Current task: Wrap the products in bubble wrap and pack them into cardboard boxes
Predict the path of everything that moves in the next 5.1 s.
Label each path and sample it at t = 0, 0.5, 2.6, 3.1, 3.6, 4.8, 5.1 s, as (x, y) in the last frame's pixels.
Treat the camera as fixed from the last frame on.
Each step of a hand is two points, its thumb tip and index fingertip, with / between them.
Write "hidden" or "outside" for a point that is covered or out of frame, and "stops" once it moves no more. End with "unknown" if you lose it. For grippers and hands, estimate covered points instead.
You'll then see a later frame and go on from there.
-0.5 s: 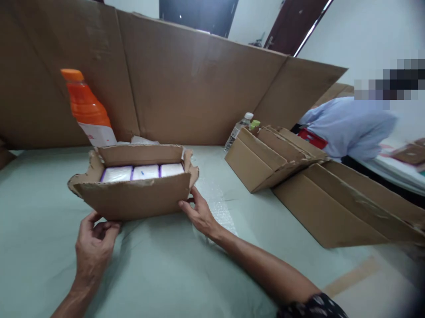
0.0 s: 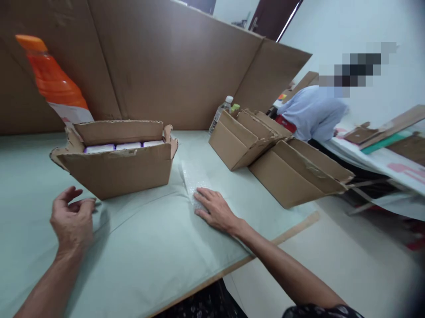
cardboard box with white and purple packs: (120, 161) (120, 161) (120, 161) (120, 161) (120, 161) outside outside
bubble wrap sheet: (197, 183) (160, 258) (126, 141) (125, 142) (125, 143) (6, 187) outside
left hand: (95, 194)/(77, 185) (84, 241)/(76, 210) (83, 109)/(94, 142) unknown
right hand: (198, 207)/(194, 195) (187, 226)/(175, 217) (165, 139)/(166, 146) (150, 125)/(159, 137) (192, 141)/(186, 141) (85, 206)/(81, 187) (87, 221)/(75, 217)

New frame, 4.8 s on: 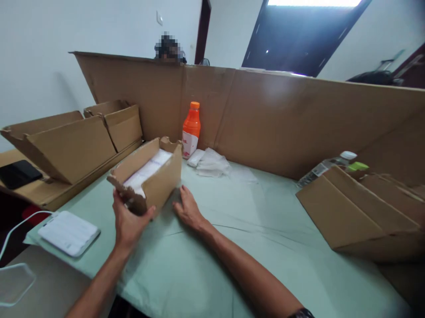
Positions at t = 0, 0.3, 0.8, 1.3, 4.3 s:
cardboard box with white and purple packs: (149, 177) (140, 142) stops
cardboard box with red snack bags: (349, 212) (349, 212) (349, 212) (349, 212) (177, 188)
bubble wrap sheet: (149, 171) (139, 135) hidden hidden hidden
small bubble wrap sheet: (244, 175) (244, 175) (244, 175) (244, 175) (262, 186)
right hand: (174, 203)/(175, 188) (169, 214)/(165, 207) (166, 216)/(162, 210) (251, 212)/(250, 205) (274, 193)/(269, 185)

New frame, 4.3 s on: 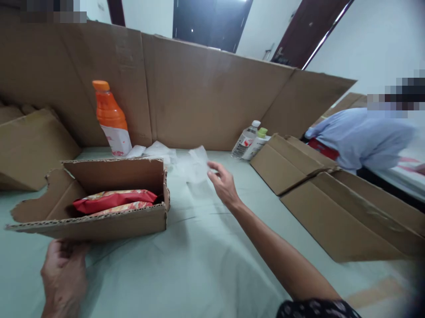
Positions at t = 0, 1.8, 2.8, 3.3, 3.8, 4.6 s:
cardboard box with red snack bags: (100, 203) (87, 207) (133, 185) (142, 167) stops
small bubble wrap sheet: (198, 166) (207, 204) stops
long bubble wrap sheet: hidden (234, 156) (209, 211) (201, 203) (174, 245) (167, 261)
left hand: (90, 238)/(78, 234) (76, 239)/(65, 235) (106, 218)/(96, 205) (141, 254)/(145, 232) (134, 294)/(134, 255) (143, 287)/(155, 263)
right hand: (209, 169)/(206, 162) (242, 151)/(240, 151) (167, 209)/(166, 192) (207, 218)/(202, 198) (195, 286)/(181, 254) (170, 218)/(166, 212)

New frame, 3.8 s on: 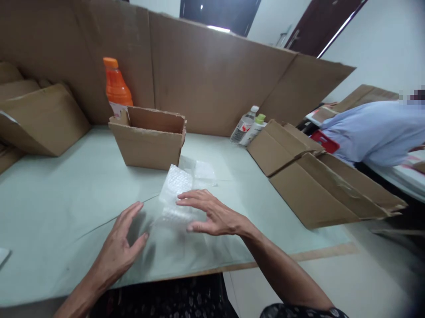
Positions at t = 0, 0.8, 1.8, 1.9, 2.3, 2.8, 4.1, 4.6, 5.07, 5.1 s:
small bubble wrap sheet: (205, 170) (205, 170) (195, 177) (201, 184) (201, 185) (188, 221) (168, 224) (167, 221) (163, 222) (163, 225)
long bubble wrap sheet: (175, 194) (168, 212) (171, 214) (170, 214) (170, 217) (170, 217) (168, 211) (166, 210) (163, 212) (164, 214)
left hand: (143, 230)/(143, 206) (150, 226)/(159, 212) (163, 207)/(166, 199) (163, 209)/(165, 200) (164, 212)/(161, 191) (165, 216)/(173, 212) (159, 225)/(160, 209) (156, 236)/(161, 221) (157, 244)/(163, 224) (155, 245)/(162, 226)
right hand: (189, 220)/(180, 202) (171, 184)/(168, 180) (208, 182)/(203, 182) (214, 183)/(210, 184) (212, 184)/(209, 185) (208, 215)/(195, 219) (181, 256)/(175, 248) (183, 227)/(174, 224) (176, 235)/(167, 230) (176, 238)/(166, 232)

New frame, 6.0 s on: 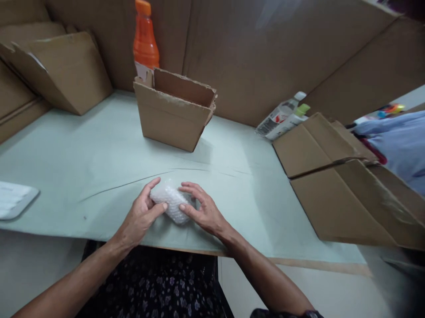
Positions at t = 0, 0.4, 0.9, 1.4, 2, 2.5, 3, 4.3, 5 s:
cardboard box with red snack bags: (175, 110) (175, 110) (180, 123) (174, 183) (174, 180) (175, 179) (200, 169) hidden hidden
small bubble wrap sheet: (171, 201) (187, 192) (218, 183) (265, 161) (167, 159) (184, 161) (194, 151) hidden hidden
long bubble wrap sheet: (171, 201) (187, 192) (218, 183) (265, 161) (168, 159) (184, 161) (194, 151) hidden hidden
left hand: (167, 200)/(161, 180) (170, 158)/(170, 140) (168, 125)/(173, 128) (118, 199)/(137, 195) (117, 194)/(136, 193) (119, 185)/(112, 160) (144, 189)/(139, 172) unknown
right hand: (178, 208)/(176, 192) (189, 191)/(186, 188) (224, 180)/(217, 177) (268, 168)/(262, 150) (179, 164)/(178, 169) (223, 197)/(220, 178) (214, 188)/(214, 180) (71, 149)/(64, 137) (269, 159)/(268, 152)

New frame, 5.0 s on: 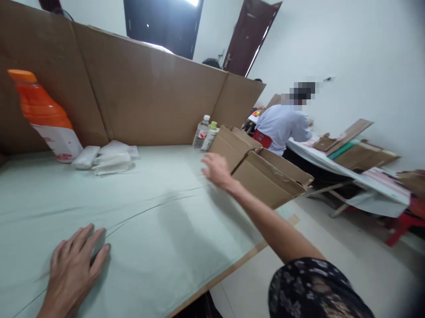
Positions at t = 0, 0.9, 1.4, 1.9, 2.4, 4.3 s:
cardboard box with blue and white snack bags: (272, 179) (174, 207) (178, 201) (109, 192) (116, 196) (102, 168)
bubble wrap sheet: (116, 157) (116, 157) (116, 157) (116, 157) (117, 149) (195, 212)
left hand: (103, 244)/(102, 230) (103, 258)/(101, 236) (137, 229)/(133, 209) (87, 221)/(78, 217) (88, 226)/(82, 231) (88, 279)/(86, 257)
right hand: (202, 170)/(200, 165) (193, 204)/(192, 206) (200, 229)/(197, 217) (161, 195)/(152, 187) (124, 147)/(128, 150) (211, 222)/(206, 209)

